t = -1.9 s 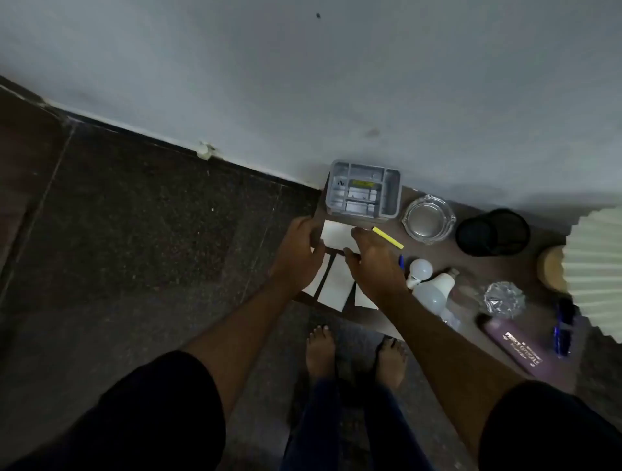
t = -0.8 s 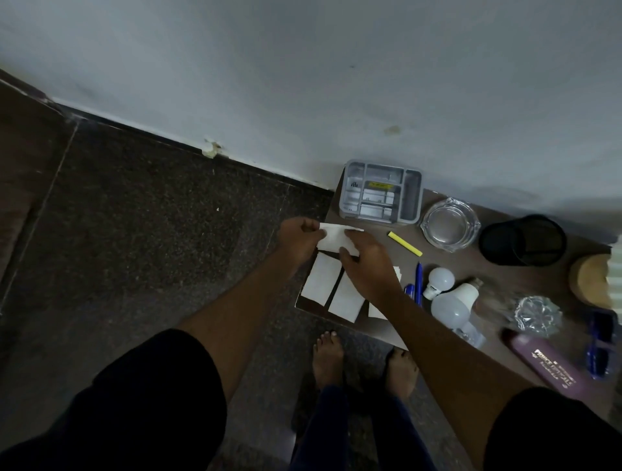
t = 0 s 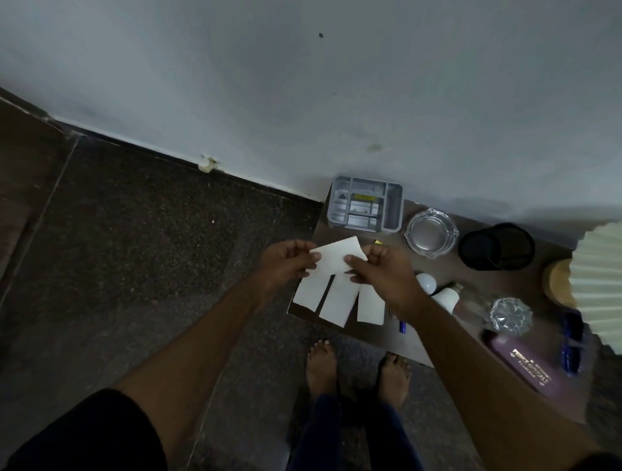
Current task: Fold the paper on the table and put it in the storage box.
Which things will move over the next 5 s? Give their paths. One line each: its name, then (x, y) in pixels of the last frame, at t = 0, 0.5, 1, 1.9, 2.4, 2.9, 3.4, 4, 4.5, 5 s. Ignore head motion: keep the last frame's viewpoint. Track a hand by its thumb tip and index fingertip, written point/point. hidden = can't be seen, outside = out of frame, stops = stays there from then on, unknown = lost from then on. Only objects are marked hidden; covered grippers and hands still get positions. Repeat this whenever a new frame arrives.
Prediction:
folded white paper: (338, 256) (359, 225) (377, 170) (368, 184) stops
folded white paper: (311, 290) (311, 290) (311, 290) (311, 290) (311, 290) (311, 290) (302, 280) (309, 255) (361, 203) (370, 190)
left hand: (319, 258)/(318, 250) (347, 224)/(347, 221) (366, 167)/(362, 165) (360, 179)/(360, 173) (324, 203)/(324, 198) (295, 271)/(294, 265) (299, 270)/(298, 272) (303, 250)/(305, 250) (349, 204)/(349, 200) (361, 188)/(358, 185)
right hand: (349, 258)/(349, 257) (364, 230)/(368, 217) (384, 170)/(394, 175) (383, 181)/(381, 177) (372, 208)/(373, 206) (322, 279)/(326, 272) (311, 273)/(317, 267) (320, 258)/(321, 258) (373, 207)/(384, 214) (383, 195)/(388, 197)

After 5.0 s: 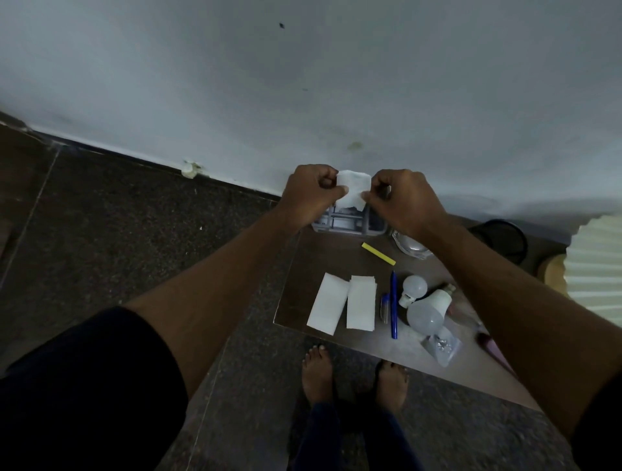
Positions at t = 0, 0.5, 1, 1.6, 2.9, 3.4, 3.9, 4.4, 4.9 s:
folded white paper: (353, 190) (353, 197) (351, 202) stops
folded white paper: (328, 303) (328, 303) (328, 303) (328, 303) (291, 284) (308, 272) (374, 238) (403, 195) (391, 180)
left hand: (343, 189)/(340, 186) (348, 197)/(344, 189) (339, 196)/(338, 187) (293, 269)/(294, 263) (282, 280)/(283, 280) (297, 267)/(299, 264) (347, 227)/(349, 216) (384, 226)/(384, 198) (385, 213)/(383, 186)
right hand: (366, 195)/(372, 198) (362, 204)/(369, 200) (365, 201)/(366, 188) (338, 286)/(340, 279) (297, 283)/(307, 262) (314, 273)/(315, 277) (383, 237)/(380, 248) (399, 225)/(402, 206) (399, 220)/(399, 188)

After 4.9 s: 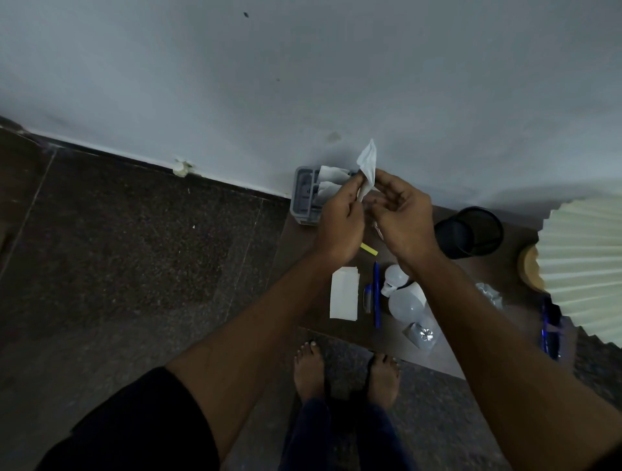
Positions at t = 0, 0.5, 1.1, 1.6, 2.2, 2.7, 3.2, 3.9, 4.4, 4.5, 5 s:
folded white paper: (366, 169) (364, 175) (362, 184) (357, 195) stops
folded white paper: (344, 293) (344, 293) (344, 293) (344, 293) (342, 287) (303, 273) (277, 277) (290, 266) (302, 235) (298, 223) (302, 201)
left hand: (359, 201)/(359, 174) (357, 205)/(360, 179) (356, 208)/(359, 181) (345, 212)/(342, 188) (304, 277)/(307, 263) (269, 275)/(270, 262) (269, 269)/(271, 268) (283, 253)/(284, 252) (292, 226)/(293, 222) (287, 216)/(288, 210) (287, 220)/(287, 194)
right hand: (373, 206)/(373, 175) (368, 210)/(368, 181) (367, 211)/(367, 183) (379, 217)/(387, 189) (330, 310)/(339, 278) (292, 305)/(297, 267) (285, 293)/(274, 269) (298, 257)/(295, 244) (300, 226)/(302, 220) (302, 221)/(309, 223) (299, 209)/(306, 207)

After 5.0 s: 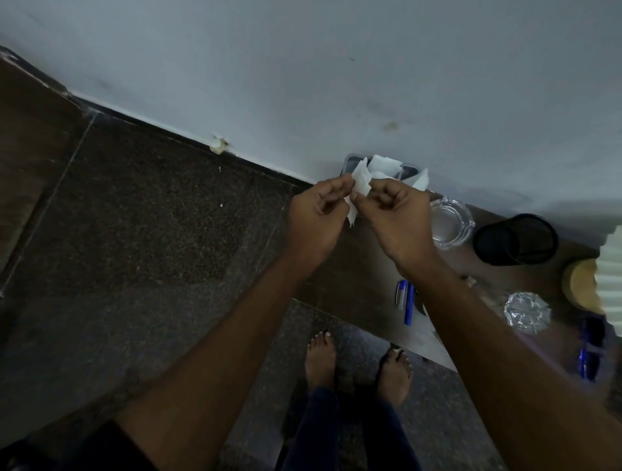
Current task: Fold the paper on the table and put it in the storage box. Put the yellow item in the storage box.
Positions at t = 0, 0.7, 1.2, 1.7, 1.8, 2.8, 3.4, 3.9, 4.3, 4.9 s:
folded white paper: (358, 188) (361, 161) (351, 176) (347, 185) stops
small yellow stick: (402, 241) (402, 241) (402, 241) (402, 241) (402, 241) (402, 241) (400, 240) (389, 239) (391, 204) (372, 205)
left hand: (341, 205)/(342, 179) (342, 175)/(344, 150) (337, 185)/(339, 161) (325, 182)/(323, 162) (322, 189)/(320, 170) (377, 251)/(379, 238) (394, 242)/(392, 233) (371, 232)/(371, 234) (361, 235)/(363, 234) (351, 265)/(355, 260)
right hand: (357, 195)/(362, 195) (364, 189)/(355, 165) (353, 189)/(352, 165) (365, 190)/(368, 158) (380, 197)/(382, 167) (416, 256)/(418, 252) (414, 248)/(413, 243) (402, 248)/(402, 242) (407, 205)/(409, 197) (381, 201)/(383, 197)

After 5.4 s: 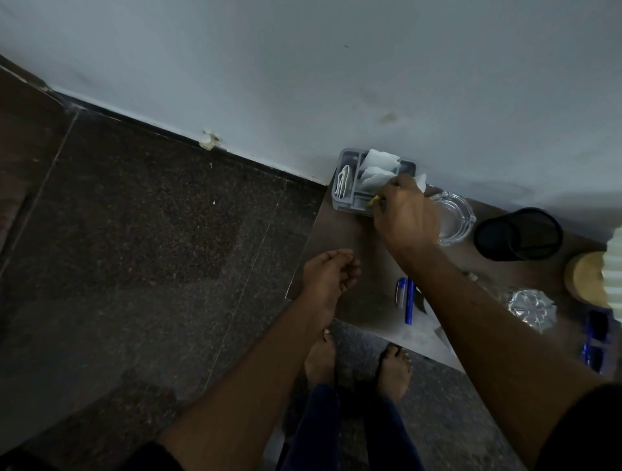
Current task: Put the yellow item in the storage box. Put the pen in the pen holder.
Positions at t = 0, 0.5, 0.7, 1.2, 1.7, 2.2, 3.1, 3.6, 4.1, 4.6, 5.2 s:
blue pen: (409, 299) (409, 299) (409, 299) (409, 299) (414, 289) (412, 288) (416, 268) (401, 284) (408, 290) (416, 284) (449, 278)
clear and blue pen cap: (400, 292) (400, 292) (400, 292) (400, 292) (402, 282) (398, 284) (379, 253) (375, 247) (377, 241) (405, 259) (441, 249)
left hand: (350, 259)/(354, 253) (360, 257)/(365, 253) (369, 264)/(374, 259) (391, 294)/(395, 290) (413, 286)/(404, 279) (408, 287)/(404, 284) (384, 256)/(378, 250) (378, 250)/(377, 245) (379, 245)/(378, 240) (409, 264)/(405, 255) (434, 255)/(445, 241)
right hand: (380, 201)/(385, 199) (417, 243)/(418, 232) (428, 268)/(429, 259) (436, 312)/(437, 307) (413, 323)/(412, 321) (406, 322)/(407, 317) (424, 302)/(421, 295) (421, 318)/(411, 315) (425, 322)/(418, 318) (422, 296)/(418, 294) (453, 283)/(438, 283)

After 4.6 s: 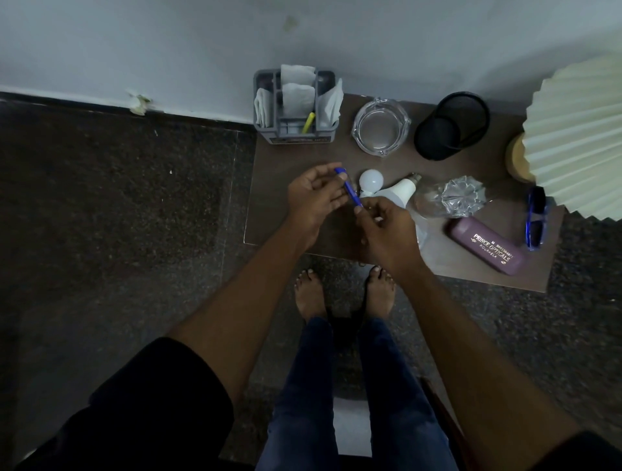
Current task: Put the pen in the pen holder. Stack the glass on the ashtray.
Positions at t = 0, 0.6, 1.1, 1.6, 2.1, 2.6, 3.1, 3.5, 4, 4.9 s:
blue pen: (355, 198) (373, 181) (399, 181) (484, 113) (472, 100) (466, 95) (463, 112) stops
clear and blue pen cap: (343, 178) (363, 155) (393, 136) (502, 87) (479, 90) (470, 85) (477, 88) stops
clear drinking glass: (453, 197) (453, 197) (453, 197) (453, 197) (453, 197) (453, 197) (453, 197) (453, 197) (456, 199) (463, 215)
left hand: (344, 181)/(341, 173) (356, 162)/(363, 145) (388, 142)/(386, 123) (466, 113)/(497, 79) (440, 115)/(451, 94) (427, 127)/(437, 110) (429, 187)/(439, 171) (437, 203)/(450, 194) (451, 182)/(452, 176) (458, 197)/(465, 191)
right hand: (360, 207)/(357, 207) (376, 185)/(362, 188) (394, 157)/(388, 157) (487, 111)/(496, 97) (472, 103)/(478, 107) (461, 104)/(465, 111) (517, 160)/(514, 160) (513, 203)/(510, 203) (496, 183)/(492, 185) (490, 194)/(483, 195)

